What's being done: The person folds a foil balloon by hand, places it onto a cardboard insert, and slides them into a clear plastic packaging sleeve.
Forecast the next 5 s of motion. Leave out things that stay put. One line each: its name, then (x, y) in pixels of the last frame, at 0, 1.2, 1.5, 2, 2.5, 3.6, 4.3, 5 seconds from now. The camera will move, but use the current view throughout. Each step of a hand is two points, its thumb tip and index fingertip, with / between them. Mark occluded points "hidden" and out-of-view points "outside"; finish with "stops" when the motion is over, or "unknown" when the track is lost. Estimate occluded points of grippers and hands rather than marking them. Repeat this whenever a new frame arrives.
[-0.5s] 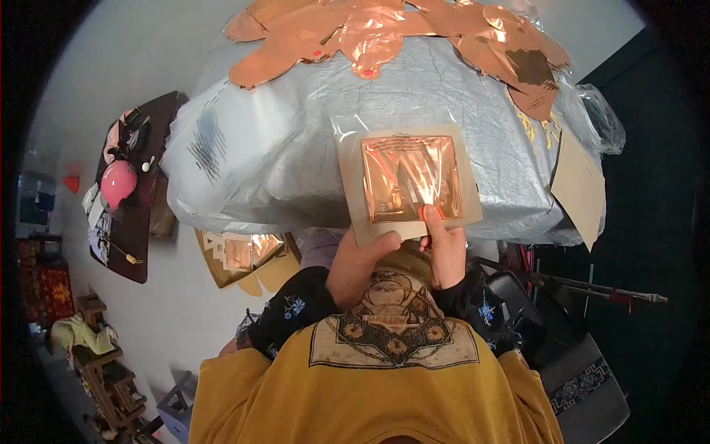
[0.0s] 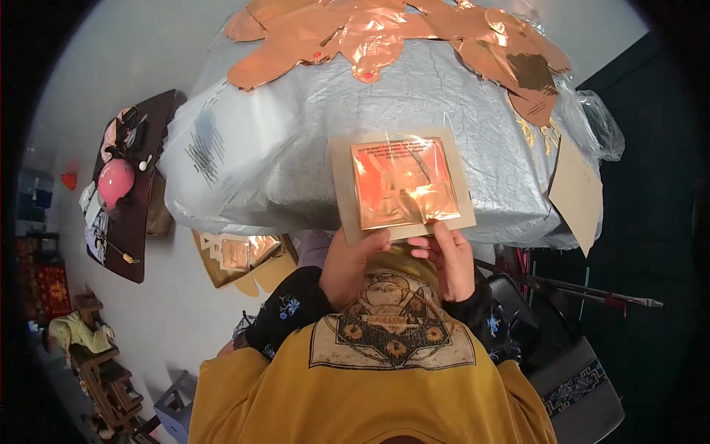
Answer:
clear sleeve with folded copper foil balloon and cardboard insert: (403, 182) (401, 174) (400, 172) (396, 174) (401, 180) (400, 194) (394, 198) (400, 196)
left hand: (385, 233)/(385, 220) (385, 229)/(396, 241) (383, 225)/(392, 237) (374, 224)/(388, 238) (346, 235)/(347, 240) (390, 130)/(376, 138) (399, 124)/(384, 133) (394, 119)/(396, 131)
right hand: (436, 222)/(426, 221) (436, 219)/(432, 217) (433, 218)/(429, 219) (426, 224)/(424, 212) (438, 223)/(434, 221) (444, 229)/(439, 234) stops

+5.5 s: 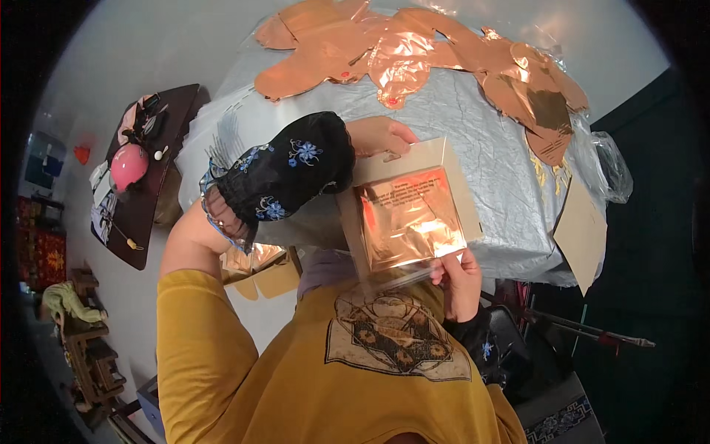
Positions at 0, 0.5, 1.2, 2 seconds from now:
clear sleeve with folded copper foil balloon and cardboard insert: (408, 214) (410, 195) (399, 183) (396, 181)
left hand: (409, 153)/(415, 150) (411, 250)/(425, 200) (406, 231)/(415, 190) (409, 227)/(413, 180)
right hand: (445, 250)/(443, 249) (439, 240)/(433, 241) (472, 205)/(473, 195) (448, 222)/(462, 193)

